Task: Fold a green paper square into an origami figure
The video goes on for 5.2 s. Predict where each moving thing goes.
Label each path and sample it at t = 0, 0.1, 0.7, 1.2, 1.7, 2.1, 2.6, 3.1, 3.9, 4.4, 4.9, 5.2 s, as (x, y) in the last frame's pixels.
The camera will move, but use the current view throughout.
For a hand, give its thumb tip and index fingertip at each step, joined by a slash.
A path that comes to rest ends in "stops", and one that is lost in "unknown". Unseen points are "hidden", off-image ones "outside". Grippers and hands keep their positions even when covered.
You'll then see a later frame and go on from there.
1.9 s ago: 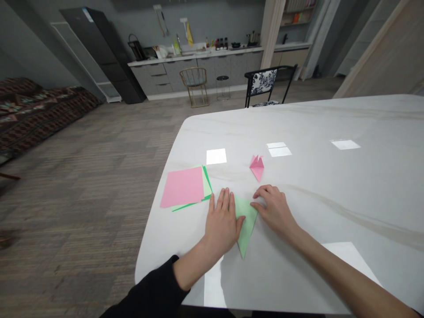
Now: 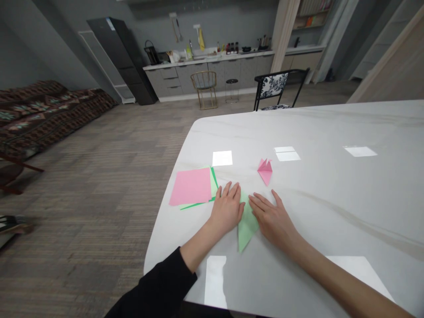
light green origami paper: (246, 222) (249, 217) (248, 210) (250, 204) (249, 203) (250, 201) (249, 209) (254, 221) (254, 216) (251, 210) stops
left hand: (243, 203)/(243, 188) (242, 200)/(243, 185) (229, 192)/(242, 179) (238, 190)/(242, 179) (242, 195)/(242, 179) (245, 207)/(237, 207) (250, 213)/(249, 193) (243, 209)/(240, 203) (234, 203)/(247, 198) (244, 213)/(250, 197) (242, 205)/(249, 191) (244, 200)/(249, 186)
right hand: (257, 210)/(245, 203) (258, 207)/(248, 200) (257, 198)/(238, 188) (255, 217)/(236, 205) (252, 233)/(237, 227) (264, 203)/(262, 203) (260, 209)/(256, 207) (262, 206)/(258, 204) (260, 207)/(255, 198) (258, 209)/(253, 197) (256, 210)/(244, 200) (255, 212)/(245, 201)

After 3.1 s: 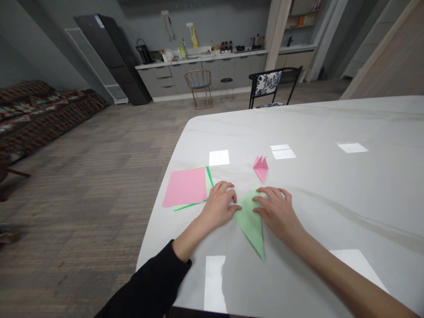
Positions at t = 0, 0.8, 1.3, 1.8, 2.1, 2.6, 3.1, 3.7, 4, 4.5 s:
light green origami paper: (251, 220) (250, 214) (248, 208) (245, 208) (245, 209) (245, 205) (242, 205) (247, 204) (247, 205) (243, 215)
left hand: (240, 208)/(236, 202) (230, 203)/(244, 197) (241, 212)/(247, 195) (238, 204)/(246, 189) (240, 199)/(245, 184) (243, 196)/(243, 183) (239, 197)/(243, 183) (245, 209)/(244, 189) (244, 209)/(247, 192) (236, 199)/(235, 192)
right hand: (258, 205)/(254, 202) (256, 205)/(252, 196) (254, 207)/(250, 196) (253, 209)/(241, 199) (252, 210)/(241, 199) (249, 210)/(244, 194) (247, 208)/(243, 191) (251, 206)/(256, 195) (251, 206)/(253, 198) (250, 218)/(254, 221)

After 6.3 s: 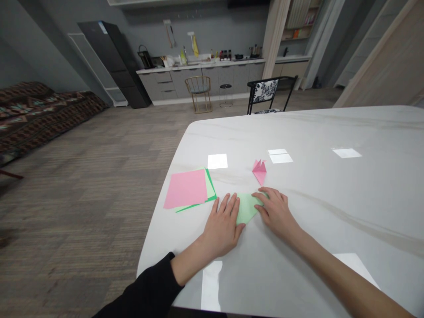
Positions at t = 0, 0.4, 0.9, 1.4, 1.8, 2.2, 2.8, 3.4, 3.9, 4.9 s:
light green origami paper: (246, 208) (239, 200) (240, 198) (242, 198) (243, 199) (242, 199) (252, 202) (252, 202) (250, 202) (242, 203)
left hand: (244, 224)/(241, 200) (230, 217)/(237, 211) (246, 236)/(244, 209) (243, 240)/(238, 209) (227, 239)/(224, 210) (224, 215)/(225, 202) (246, 210)/(243, 190) (245, 210)/(243, 188) (240, 206)/(240, 190) (236, 222)/(240, 200)
right hand: (259, 203)/(254, 196) (249, 216)/(243, 204) (250, 228)/(242, 210) (251, 235)/(252, 211) (264, 238)/(266, 212) (268, 204)/(263, 197) (262, 183)/(259, 184) (264, 185)/(261, 183) (254, 197)/(254, 189) (240, 222)/(245, 195)

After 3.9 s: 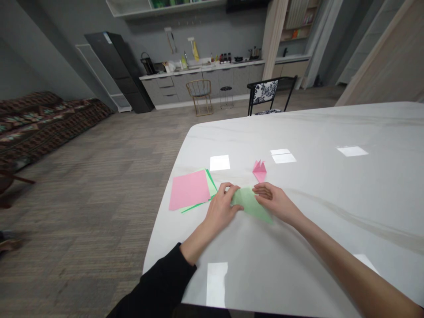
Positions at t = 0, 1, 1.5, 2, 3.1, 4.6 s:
light green origami paper: (250, 201) (243, 203) (244, 203) (243, 205) (242, 205) (242, 184)
left hand: (241, 206)/(240, 190) (238, 221)/(241, 200) (233, 212)/(227, 187) (225, 203)/(221, 183) (217, 197)/(227, 194) (226, 191)/(230, 187)
right hand: (255, 197)/(254, 189) (241, 221)/(246, 196) (258, 196)/(263, 180) (261, 193)/(263, 192) (265, 190)/(257, 193) (265, 189)/(259, 190)

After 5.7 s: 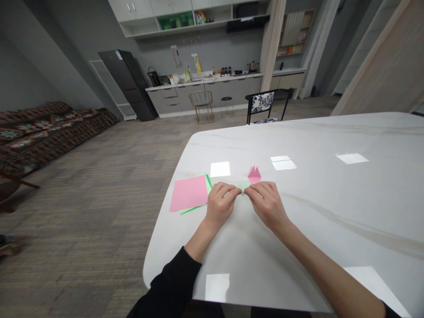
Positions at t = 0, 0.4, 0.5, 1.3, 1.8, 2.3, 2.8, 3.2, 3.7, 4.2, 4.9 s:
light green origami paper: (243, 187) (244, 190) (243, 192) (246, 203) (246, 206) (241, 198) (242, 216) (241, 219) (242, 217) (247, 218) (250, 202)
left hand: (237, 193)/(242, 192) (239, 194)/(243, 194) (239, 195)/(244, 194) (243, 192)/(244, 190) (249, 198)/(247, 189) (239, 193)/(235, 186) (245, 196)/(248, 190) (246, 197)/(249, 193) (245, 198)/(245, 194) (247, 198)/(245, 200) (245, 199)/(242, 202)
right hand: (250, 193)/(244, 194) (249, 196)/(244, 195) (249, 196)/(244, 196) (249, 194)/(247, 195) (248, 193)/(249, 190) (255, 187)/(258, 184) (248, 194)/(250, 197) (250, 194)/(251, 196) (248, 196)/(249, 199) (248, 196)/(249, 199) (250, 192)/(252, 196)

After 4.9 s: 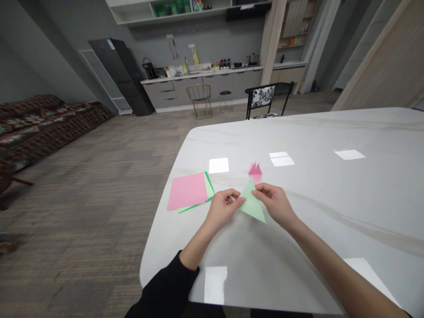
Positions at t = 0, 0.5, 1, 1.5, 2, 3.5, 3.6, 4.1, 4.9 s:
light green origami paper: (251, 201) (251, 198) (241, 199) (247, 202) (245, 201) (247, 195) (246, 196) (255, 198) (248, 195)
left hand: (246, 198)/(242, 201) (243, 194)/(237, 193) (231, 187)/(228, 192) (232, 188)/(234, 186) (230, 189)/(231, 186) (230, 188)/(236, 184) (233, 190)/(238, 181) (240, 196)/(242, 193) (243, 199)/(249, 195)
right hand: (252, 191)/(253, 195) (258, 187)/(258, 190) (254, 193)/(258, 199) (254, 192)/(259, 198) (252, 195)/(251, 195) (256, 191)/(261, 186) (256, 191)/(258, 186) (252, 194)/(251, 194) (254, 198)/(250, 199)

